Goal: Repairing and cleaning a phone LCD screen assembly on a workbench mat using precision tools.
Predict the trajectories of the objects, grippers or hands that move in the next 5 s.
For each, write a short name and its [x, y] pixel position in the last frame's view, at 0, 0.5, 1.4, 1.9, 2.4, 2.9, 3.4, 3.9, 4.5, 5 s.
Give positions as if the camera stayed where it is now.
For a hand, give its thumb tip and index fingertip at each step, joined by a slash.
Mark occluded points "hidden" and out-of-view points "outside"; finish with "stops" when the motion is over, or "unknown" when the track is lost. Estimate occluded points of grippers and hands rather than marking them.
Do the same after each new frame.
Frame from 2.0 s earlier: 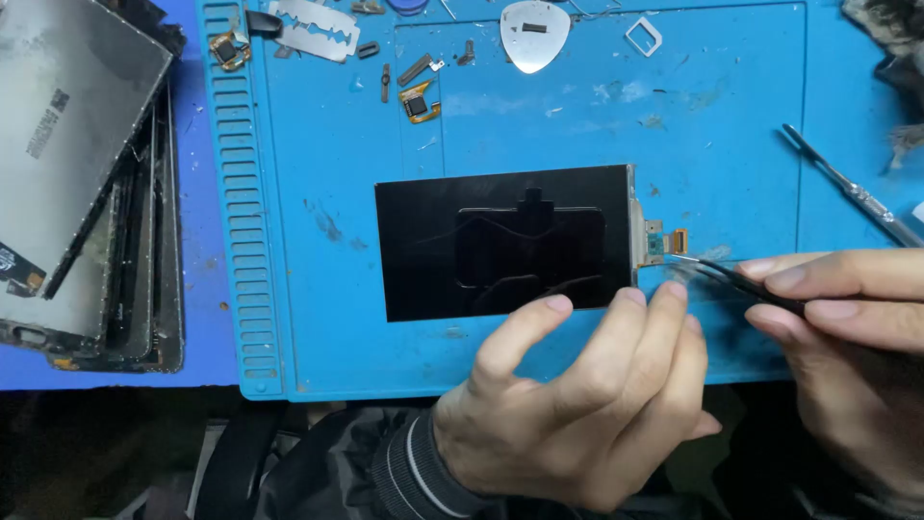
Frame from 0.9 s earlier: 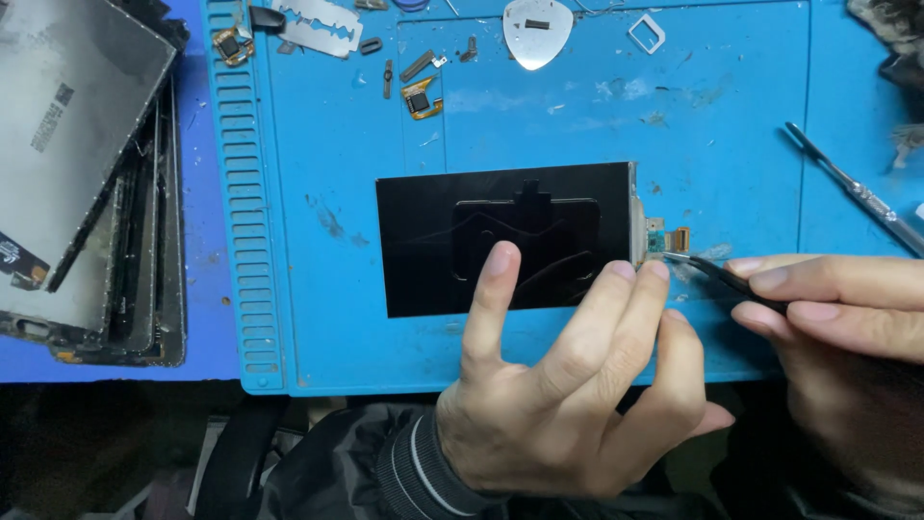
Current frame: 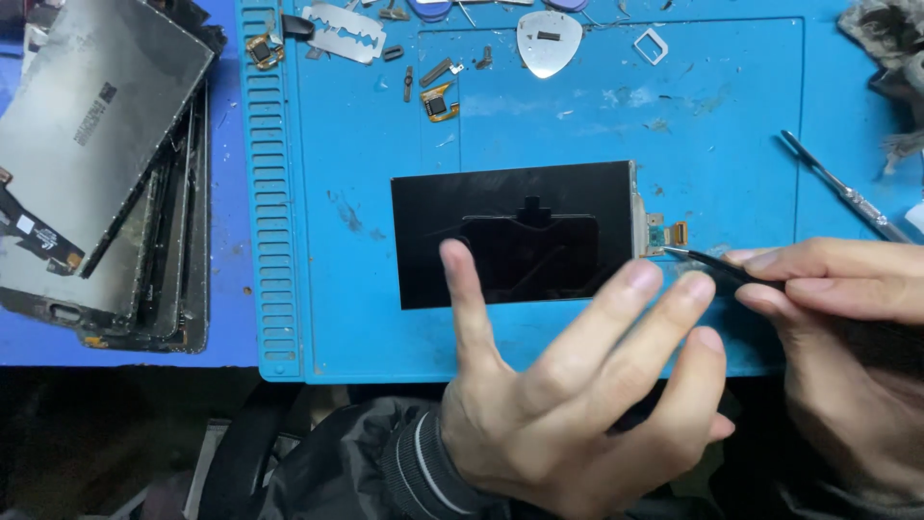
black tweezers: [780, 287] [781, 301] [806, 284] [791, 298] [790, 295] [790, 295] [797, 293] [810, 296] [794, 299] [786, 303]
left hand: [750, 396]/[711, 339] [713, 358]/[676, 256] [757, 430]/[700, 262] [743, 378]/[687, 262] [739, 382]/[696, 258] [755, 409]/[708, 254] [758, 439]/[695, 243] [753, 411]/[687, 243] [754, 415]/[696, 249] [752, 409]/[692, 249]
right hand: [753, 294]/[815, 287] [744, 309]/[815, 308] [818, 296]/[865, 275] [759, 318]/[818, 297] [750, 318]/[812, 294] [759, 320]/[815, 301] [762, 319]/[818, 296] [787, 301]/[754, 272] [761, 310]/[815, 276] [756, 327]/[812, 298]

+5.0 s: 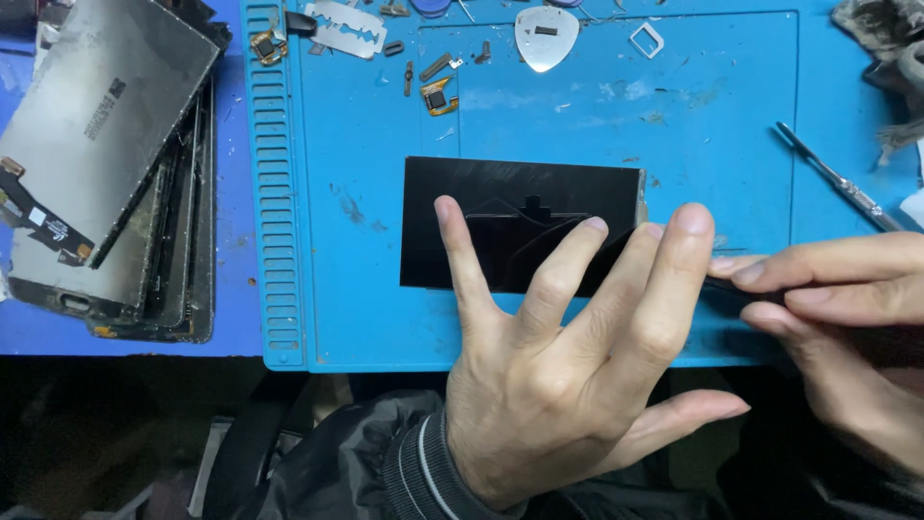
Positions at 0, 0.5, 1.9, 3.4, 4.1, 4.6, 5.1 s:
phone LCD panel with orange flex cable: [523, 228] [520, 225] [533, 213] [651, 208] [709, 179] [666, 250] [586, 259]
black tweezers: [791, 296] [823, 310] [826, 391] outside outside [914, 292] [846, 288]
left hand: [762, 397]/[701, 238] [762, 416]/[700, 234] [778, 449]/[708, 240] [657, 465]/[679, 515] [703, 341]/[752, 180] [841, 391]/[866, 64] [697, 359]/[673, 100]
right hand: [761, 321]/[817, 290] [873, 300]/[827, 285] [723, 393]/[764, 367] [844, 285]/[845, 290] [894, 240]/outside [850, 274]/[875, 237] [783, 292]/[774, 231]

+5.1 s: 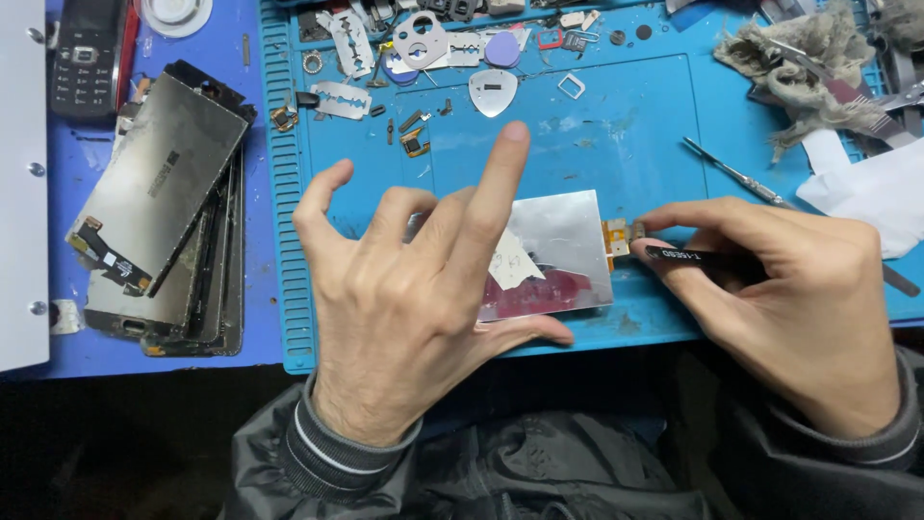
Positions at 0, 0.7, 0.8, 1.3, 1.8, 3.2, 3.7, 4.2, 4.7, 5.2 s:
phone LCD panel with orange flex cable: [505, 260] [492, 259] [493, 258] [482, 254] [476, 252] [470, 247] stops
black tweezers: [751, 264] [756, 232] stops
metal spatula tool: [756, 188] [756, 188] [761, 188] [764, 198] [768, 209] [714, 288] [718, 288] [729, 280] stops
left hand: [597, 325]/[511, 131] [668, 375]/[605, 242] [673, 387]/[616, 246] [659, 401]/[604, 244] [647, 379]/[589, 232] [625, 353]/[580, 223] [633, 364]/[579, 225] stops
right hand: [679, 269]/[658, 221] [800, 202]/[789, 171] [780, 210]/[797, 177] [805, 196]/[792, 179] [734, 205]/[754, 203] [657, 270]/[699, 260] [658, 263]/[704, 261] [685, 264]/[727, 257] stops

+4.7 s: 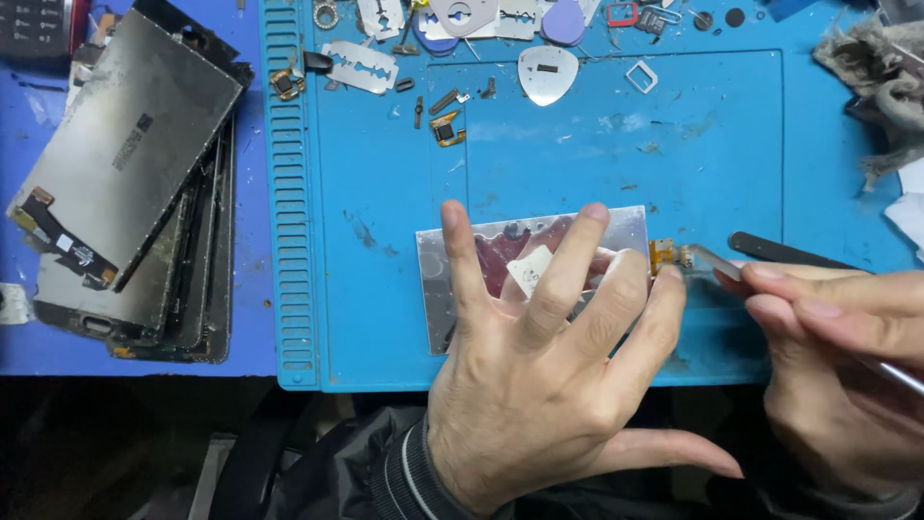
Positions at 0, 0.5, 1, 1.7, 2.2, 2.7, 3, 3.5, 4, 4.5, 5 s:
metal spatula tool: [829, 334] [831, 338] [816, 347] [806, 346] [806, 347] [807, 343] [787, 356] [787, 360] [809, 359] [796, 359] [789, 361]
right hand: [760, 302]/[820, 310] [768, 309]/[827, 315] [744, 309]/[815, 317] [726, 297]/[754, 293] [733, 295]/[787, 310] [741, 308]/[816, 319] [708, 302]/[732, 312] [707, 309]/[738, 314] [716, 294]/[753, 305] [710, 294]/[748, 317] [710, 301]/[724, 304]

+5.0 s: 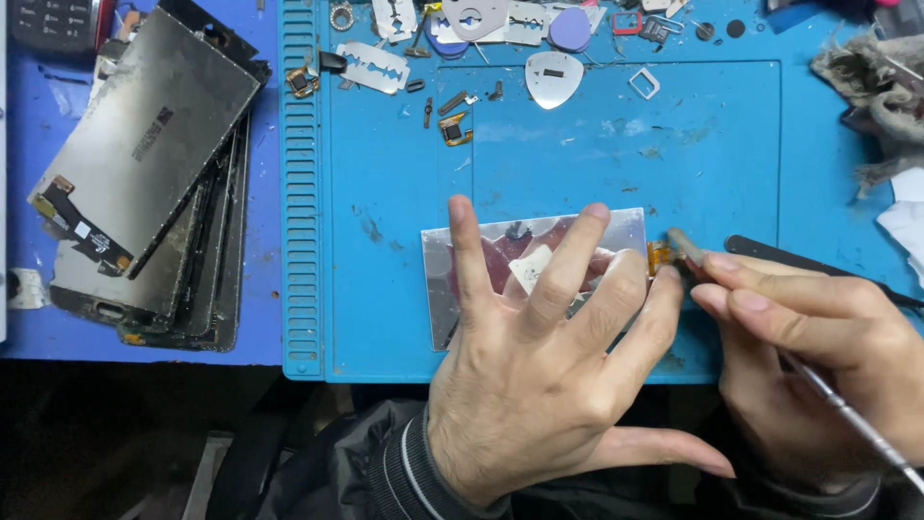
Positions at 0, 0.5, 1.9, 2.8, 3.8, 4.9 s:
phone LCD panel with orange flex cable: [534, 277] [536, 277] [559, 291] [564, 296] [538, 279] [529, 264]
black tweezers: [833, 272] [833, 272] [833, 272] hidden outside [835, 214]
metal spatula tool: [793, 358] [804, 355] outside [887, 216] [858, 144] [858, 144]
left hand: [735, 465]/[676, 265] [735, 461]/[676, 268] [781, 516]/[718, 286] [676, 333]/[721, 307] outside/[701, 274] [733, 476]/[678, 254]
right hand: [714, 299]/[728, 302] [719, 303]/[762, 315] outside outside [889, 213]/outside [796, 221]/[856, 178]

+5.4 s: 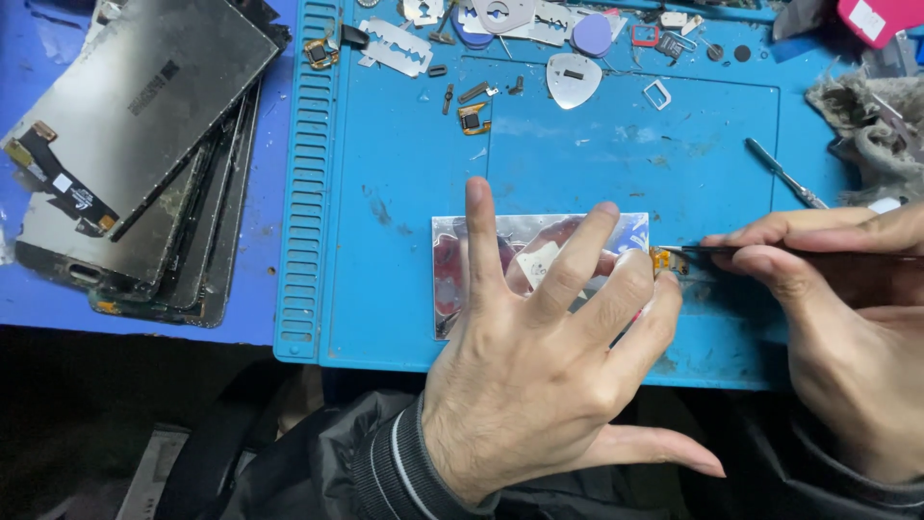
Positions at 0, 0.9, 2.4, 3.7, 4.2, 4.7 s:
black tweezers: [798, 253] [797, 242] [791, 253] [806, 240] [807, 242] [824, 238]
right hand: [758, 248]/[807, 228] [755, 253]/[823, 214] [751, 252]/[801, 237] [757, 250]/[827, 210] [757, 242]/[815, 220] [775, 221]/[808, 214]

